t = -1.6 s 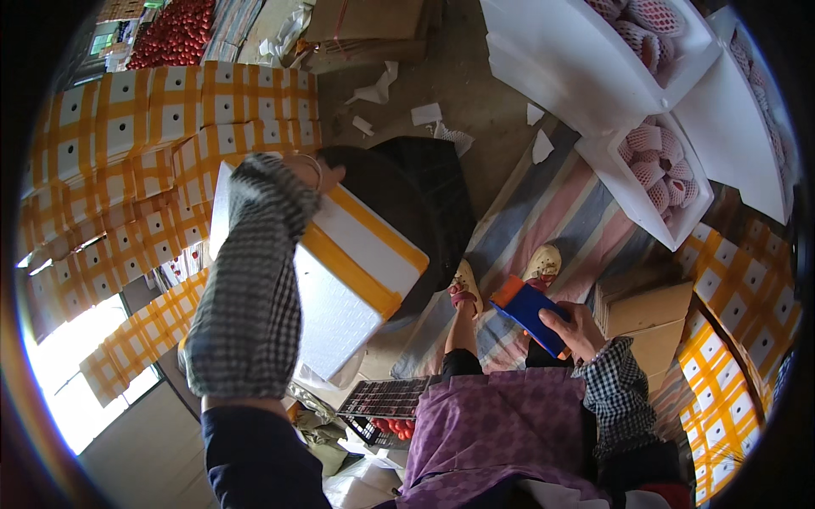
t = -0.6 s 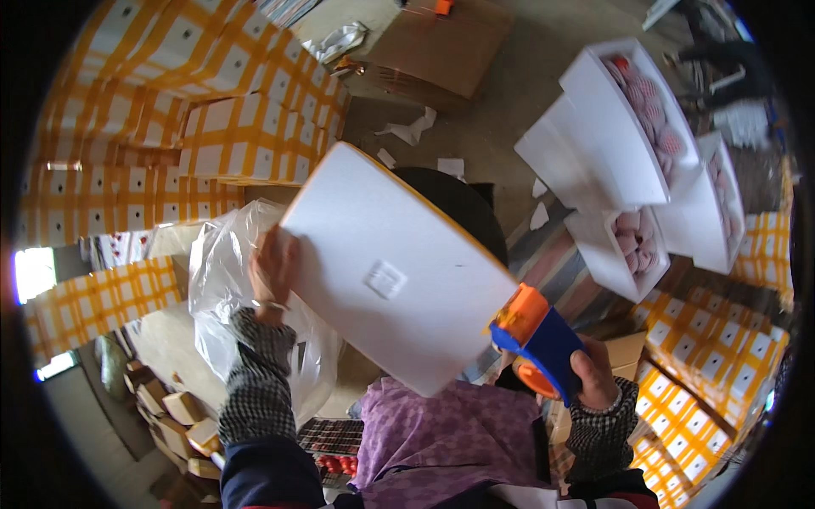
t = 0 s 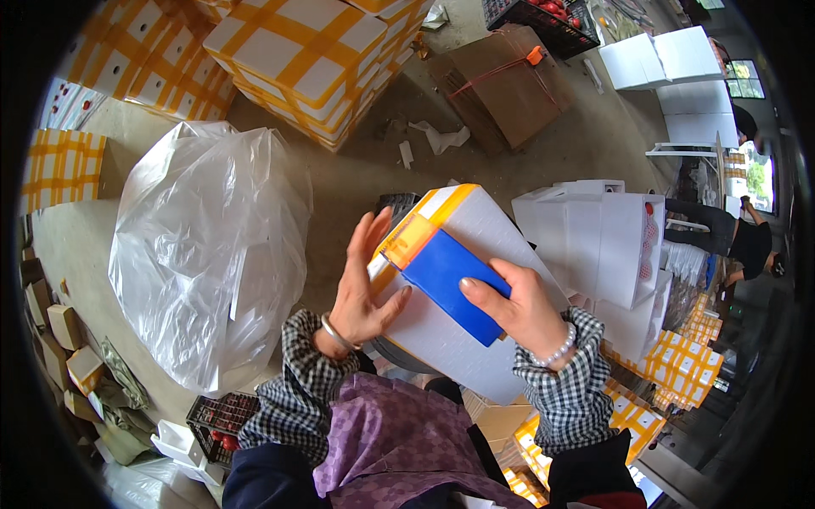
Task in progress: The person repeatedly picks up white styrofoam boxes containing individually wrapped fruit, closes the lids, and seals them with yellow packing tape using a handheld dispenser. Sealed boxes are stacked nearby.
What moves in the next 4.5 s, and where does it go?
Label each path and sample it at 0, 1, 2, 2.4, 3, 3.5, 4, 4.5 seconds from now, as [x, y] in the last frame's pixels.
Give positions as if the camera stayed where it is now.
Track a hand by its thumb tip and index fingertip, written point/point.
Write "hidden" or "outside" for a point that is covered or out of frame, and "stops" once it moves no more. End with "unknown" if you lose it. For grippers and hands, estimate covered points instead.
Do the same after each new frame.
white foam box with yellow tape: [471, 293] [483, 300] [426, 303] [444, 333] [569, 316] [428, 298] [539, 329] [556, 329]
blue and orange tape dispenser: [446, 277] [553, 390] [532, 381] [551, 359] [561, 301] [506, 416] [507, 392] [508, 392]
left hand: [406, 289]/[379, 224] [410, 274]/[397, 227] [324, 246]/[336, 239] [346, 320]/[321, 284] [573, 358]/[587, 341] [476, 151]/[469, 137] [515, 378]/[549, 347] [535, 368]/[561, 351]
right hand: [464, 285]/[490, 297] [567, 401]/[564, 379] [540, 393]/[536, 367] [565, 347]/[550, 346] [579, 290]/[566, 306] [521, 408]/[504, 414] [523, 390]/[504, 396] [525, 396]/[500, 396]

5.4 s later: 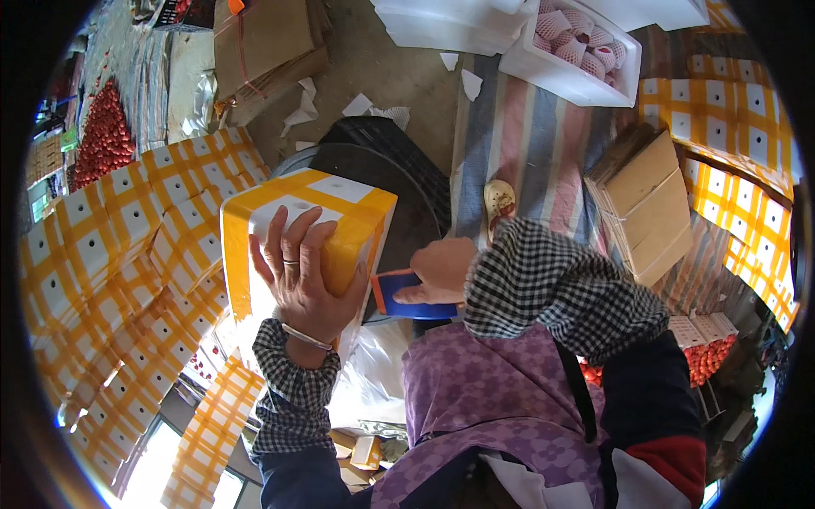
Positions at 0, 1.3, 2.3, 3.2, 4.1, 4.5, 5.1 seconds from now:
white foam box with yellow tape: [306, 261] [283, 326] [287, 332] [273, 348] [302, 303] [265, 399] [278, 399]
blue and orange tape dispenser: [415, 295] [255, 373] [314, 388] [294, 383] [411, 366] [388, 338] [270, 238]
left hand: [350, 260]/[330, 226] [284, 364]/[267, 344] [261, 354]/[280, 335] [263, 367]/[264, 342] [265, 368]/[281, 341] [212, 383]/[196, 362] [393, 416]/[337, 362]
right hand: [402, 299]/[435, 276] [242, 384]/[271, 359] [299, 362]/[314, 402] [289, 400]/[318, 382] [410, 381]/[435, 353] [374, 288]/[358, 326] [224, 182]/[249, 208]

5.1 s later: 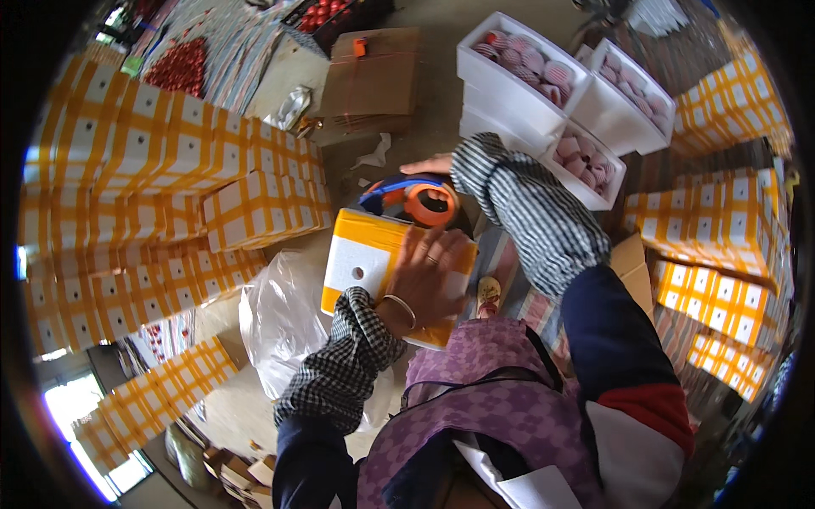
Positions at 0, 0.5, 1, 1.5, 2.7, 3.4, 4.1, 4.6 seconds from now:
white foam box with yellow tape: [395, 277] [409, 275] [420, 236] [416, 239] [398, 223] [411, 222] [394, 258] [396, 278]
blue and orange tape dispenser: [413, 200] [515, 220] [516, 333] [484, 287] [468, 297] [471, 251] [493, 279] [480, 308]
left hand: [465, 300]/[465, 241] [457, 262]/[449, 227] [420, 181]/[393, 163] [427, 281]/[438, 235] [427, 267]/[432, 238] [434, 231]/[420, 195] [401, 247]/[396, 231] [331, 203]/[330, 192]
right hand: [408, 159]/[405, 180] [507, 173]/[496, 188] [525, 315]/[506, 323] [486, 264]/[470, 276] [448, 289]/[460, 293] [471, 239]/[466, 250] [491, 259]/[479, 270] [482, 299]/[468, 311]

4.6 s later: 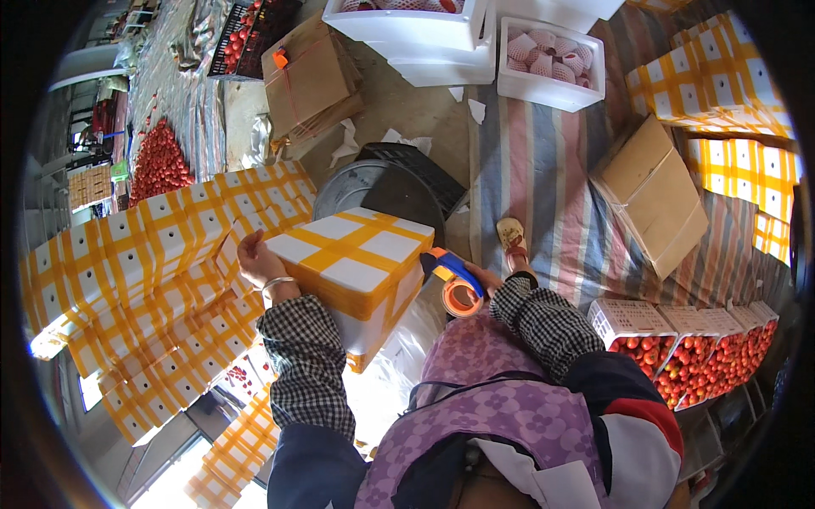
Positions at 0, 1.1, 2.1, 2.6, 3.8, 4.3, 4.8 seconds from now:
white foam box with yellow tape: [350, 280] [306, 219] [242, 204] [228, 196] [254, 202] [242, 210] [220, 212]
blue and orange tape dispenser: [455, 280] [464, 265] outside stops
left hand: [259, 242]/[253, 234] [286, 184]/[264, 170] [280, 181]/[257, 173] [280, 180]/[257, 173] [270, 182]/[249, 178] [266, 190]/[245, 188] [272, 188]/[252, 183]
right hand: [467, 263]/[458, 279] [473, 249]/[470, 264] [460, 4]/outside [403, 218]/[403, 215] [416, 209]/[423, 211] [392, 197]/[395, 196] [353, 194]/[358, 183]

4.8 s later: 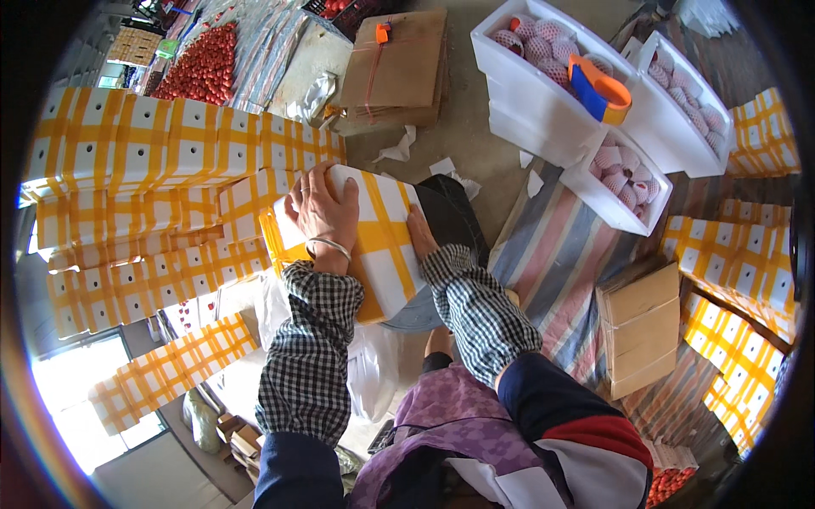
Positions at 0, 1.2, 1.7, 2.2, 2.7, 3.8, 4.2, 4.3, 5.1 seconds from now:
white foam box with yellow tape: [346, 239] [369, 245] [207, 213] [210, 218] [210, 228] [315, 350] [315, 350] [315, 350] hidden
left hand: [350, 183]/[330, 164] [348, 266]/[365, 269] [194, 240]/[198, 241] [202, 230]/[199, 241] [193, 254]/[192, 257] unknown
right hand: [407, 217]/[414, 206] [376, 249]/[397, 238] [252, 214]/[269, 207] [244, 219]/[261, 204] [245, 218]/[255, 206] [523, 439]/[521, 443] [528, 437]/[527, 435] [539, 417]/[538, 416] [634, 233]/[640, 238]

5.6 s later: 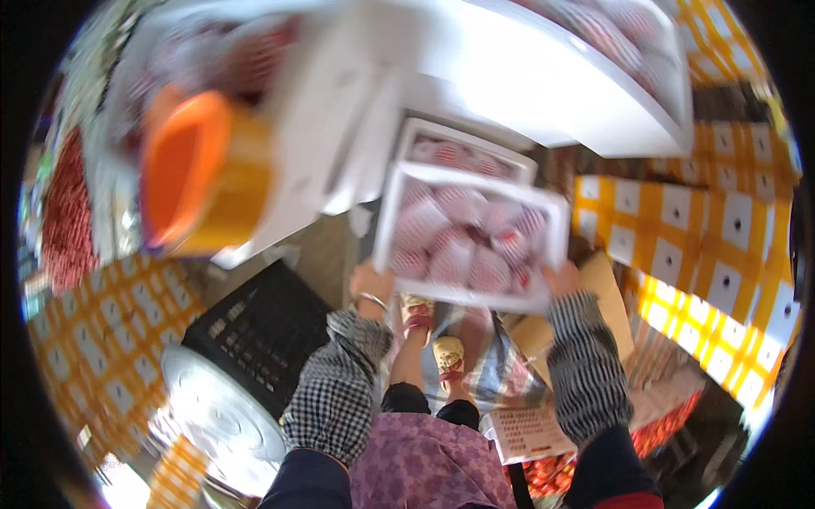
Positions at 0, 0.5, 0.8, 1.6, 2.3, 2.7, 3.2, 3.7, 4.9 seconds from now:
blue and orange tape dispenser: [204, 172] [204, 172] [204, 172] [204, 172] [204, 172] [204, 172] [204, 172] [204, 172] [182, 131]
white foam box of netted fruit: [471, 238] [330, 499] [204, 469] [240, 361] [178, 443] [141, 435] [141, 435] hidden [161, 450]
white foam lid: hidden hidden hidden [259, 409] [192, 439] [187, 448] [189, 450] [200, 441] [154, 447]
left hand: [390, 271]/[382, 265] outside/[294, 500] [240, 500]/[223, 489] [279, 429]/[276, 426] [240, 499]/[227, 498] [256, 505]/[237, 495] [196, 464]/[206, 467] [213, 469]/[218, 463] [156, 402]/[160, 395]
right hand: [542, 268]/[556, 264] [466, 467]/[485, 445] [218, 436]/[228, 422] [226, 400]/[217, 379] [201, 445]/[193, 425] [198, 457]/[182, 439] [168, 432]/[145, 407] [172, 419]/[152, 389] [185, 143]/[210, 65]

